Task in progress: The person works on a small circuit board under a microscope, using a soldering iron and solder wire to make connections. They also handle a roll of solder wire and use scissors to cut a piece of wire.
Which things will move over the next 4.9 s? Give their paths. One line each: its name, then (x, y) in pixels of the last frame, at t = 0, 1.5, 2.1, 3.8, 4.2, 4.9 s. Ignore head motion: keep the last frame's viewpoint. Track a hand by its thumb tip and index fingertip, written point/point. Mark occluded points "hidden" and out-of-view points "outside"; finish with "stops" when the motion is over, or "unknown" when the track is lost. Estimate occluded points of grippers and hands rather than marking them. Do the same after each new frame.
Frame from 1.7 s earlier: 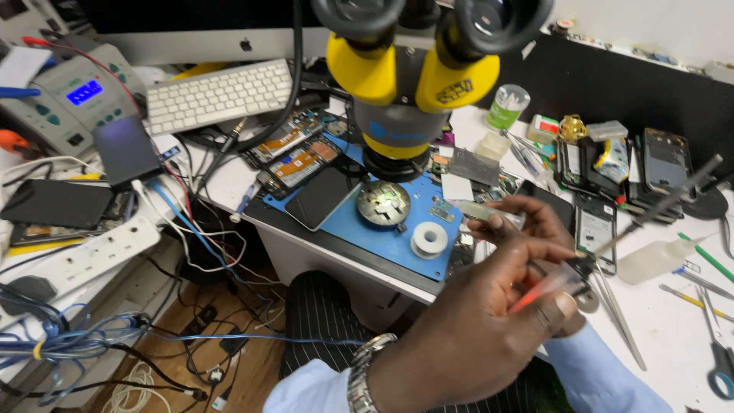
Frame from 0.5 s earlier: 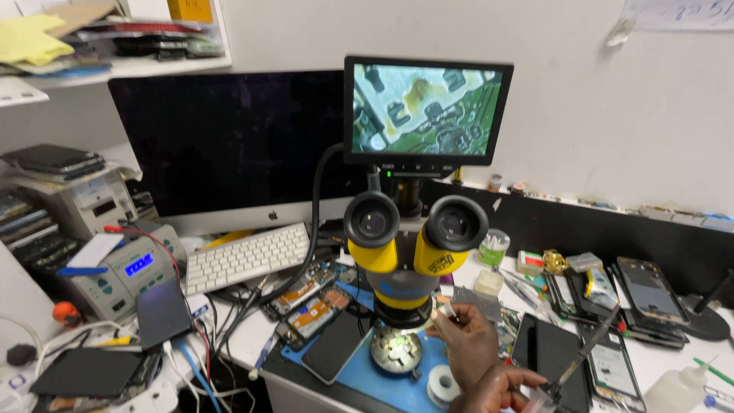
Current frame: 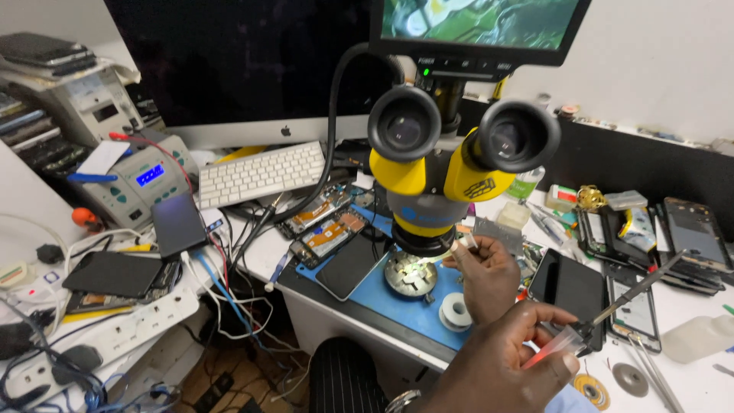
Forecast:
soldering iron with clear red-lit handle: (573, 337) (562, 331) (563, 331) (516, 312) (516, 304) (473, 297)
yellowish flux syringe: (462, 244) (462, 242) (461, 243) hidden outside hidden
left hand: (567, 358)/(574, 326) (564, 340)/(559, 311) (566, 341)/(562, 314) (526, 324)/(510, 313) (524, 347)/(510, 283) unknown

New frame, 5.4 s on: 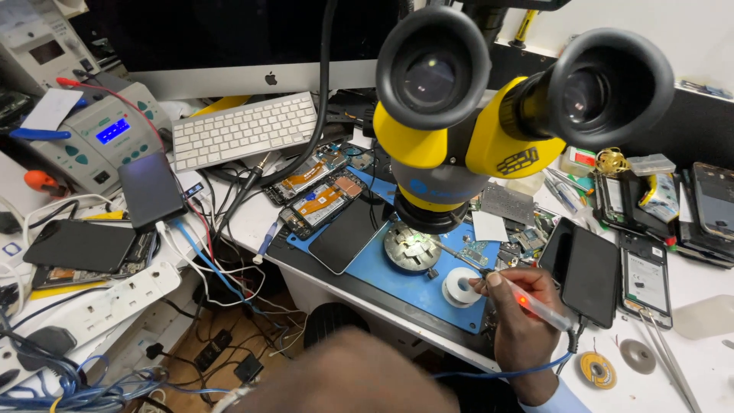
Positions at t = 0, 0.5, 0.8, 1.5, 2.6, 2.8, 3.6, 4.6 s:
soldering iron with clear red-lit handle: (505, 286) (497, 296) (484, 286) stops
left hand: (552, 380)/(573, 400) (424, 282)/(408, 242) (423, 282)/(406, 238) (425, 285)/(405, 236) (423, 284)/(405, 239) (424, 285)/(405, 237) (425, 284)/(406, 235) (425, 284)/(405, 231)
right hand: (493, 274)/(499, 277) (480, 277)/(485, 288) (470, 274)/(479, 278) (467, 275)/(476, 283) stops

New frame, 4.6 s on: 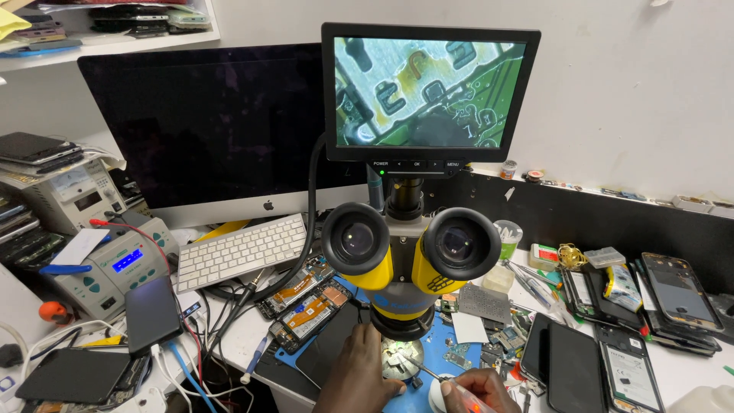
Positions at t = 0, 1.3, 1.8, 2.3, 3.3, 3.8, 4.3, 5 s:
soldering iron with clear red-lit handle: (459, 392) (477, 384) outside outside outside outside outside (595, 405)
left hand: (405, 391)/(382, 336) (402, 391)/(386, 350) (376, 373)/(366, 346) outside outside outside outside outside
right hand: (440, 381)/(452, 385) (461, 372)/(471, 378) outside outside outside outside outside outside

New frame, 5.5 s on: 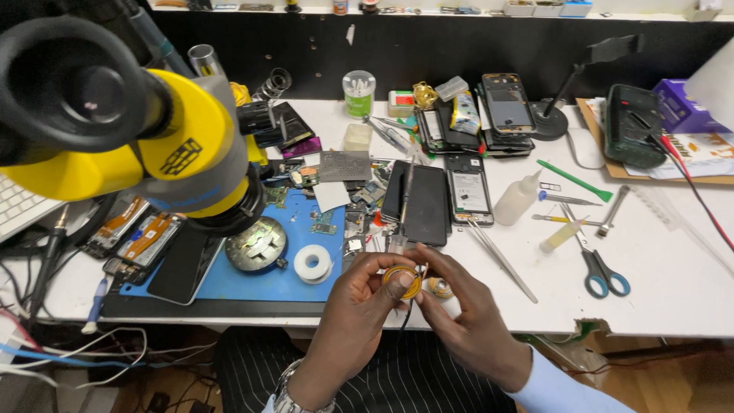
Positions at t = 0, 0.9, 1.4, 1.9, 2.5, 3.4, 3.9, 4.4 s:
soldering iron with clear red-lit handle: (396, 243) (371, 256) (367, 260) (379, 250) (367, 244) (343, 230) (387, 260) (391, 262)
small wire spool with yellow label and grey back: (401, 282) (341, 314) (321, 335) (361, 312) (350, 303) (447, 266) (443, 296) (426, 307)
left hand: (410, 276)/(416, 267) (380, 291)/(388, 275) (381, 287)/(385, 283) (391, 279)/(390, 283) (382, 273)/(383, 275) (350, 258)/(373, 241) (412, 276)/(407, 260) (419, 282)/(418, 286)
right hand: (421, 295)/(416, 250) (417, 266)/(423, 259) (407, 278)/(411, 275) (407, 279)/(410, 284) (403, 280)/(405, 278) (463, 258)/(464, 247) (435, 291)/(438, 287) (436, 295)/(429, 294)

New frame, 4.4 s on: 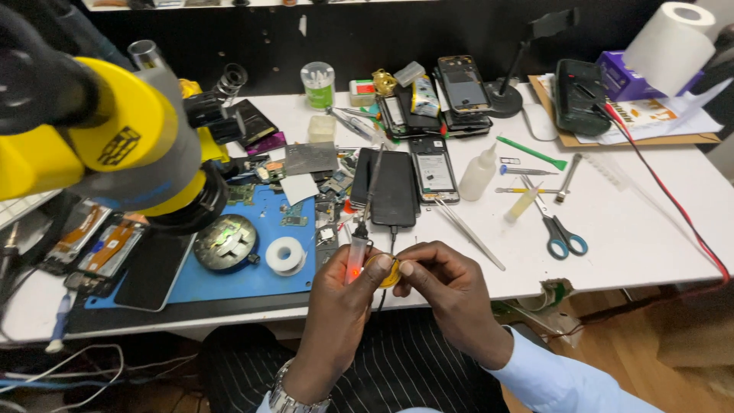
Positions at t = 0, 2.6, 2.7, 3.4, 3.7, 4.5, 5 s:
soldering iron with clear red-lit handle: (359, 241) (312, 293) (310, 296) (332, 283) (351, 276) (330, 247) (293, 243)
small wire spool with yellow label and grey back: (388, 272) (331, 324) (328, 327) (345, 320) (362, 309) (343, 280) (316, 278)
left hand: (387, 257)/(387, 262) (337, 333)/(343, 302) (340, 338)/(340, 309) (365, 315)/(352, 312) (387, 304)/(370, 300) (366, 269)/(354, 269) (328, 262)/(321, 265)
right hand: (404, 267)/(398, 268) (415, 236)/(410, 242) (406, 255)/(403, 261) (396, 304)/(389, 302) (407, 305)/(405, 310) (407, 293)/(404, 293) (390, 290)/(394, 300)

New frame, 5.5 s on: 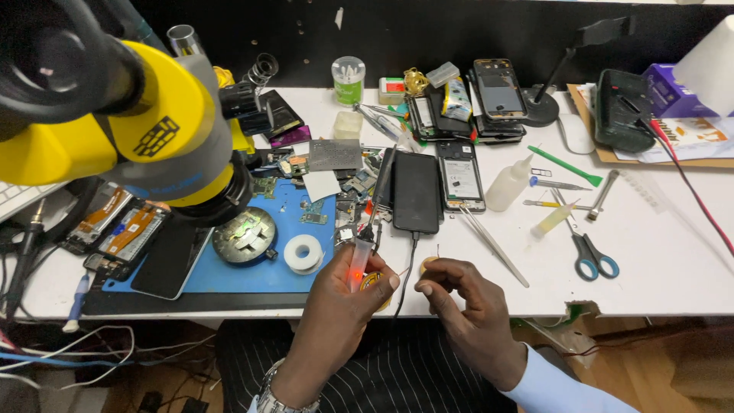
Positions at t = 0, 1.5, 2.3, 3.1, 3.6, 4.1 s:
soldering iron with clear red-lit handle: (362, 247) (387, 253) (390, 241) (387, 248) (386, 252) (391, 253)
small wire spool with yellow label and grey back: (374, 287) (401, 294) (405, 287) (399, 296) stops
scissors with black and teal handles: (584, 242) (584, 242) (603, 280) (467, 323) (445, 326) (442, 325)
left hand: (395, 274)/(384, 270) (423, 281)/(410, 283) (428, 270)/(409, 273) (421, 284)/(405, 281) (417, 287)/(401, 283) (420, 293)/(403, 286)
right hand: (425, 287)/(425, 272) (445, 275)/(441, 286) (614, 311)/(629, 288) (484, 367)/(460, 341) (464, 367)/(434, 346) (463, 372)/(437, 349)

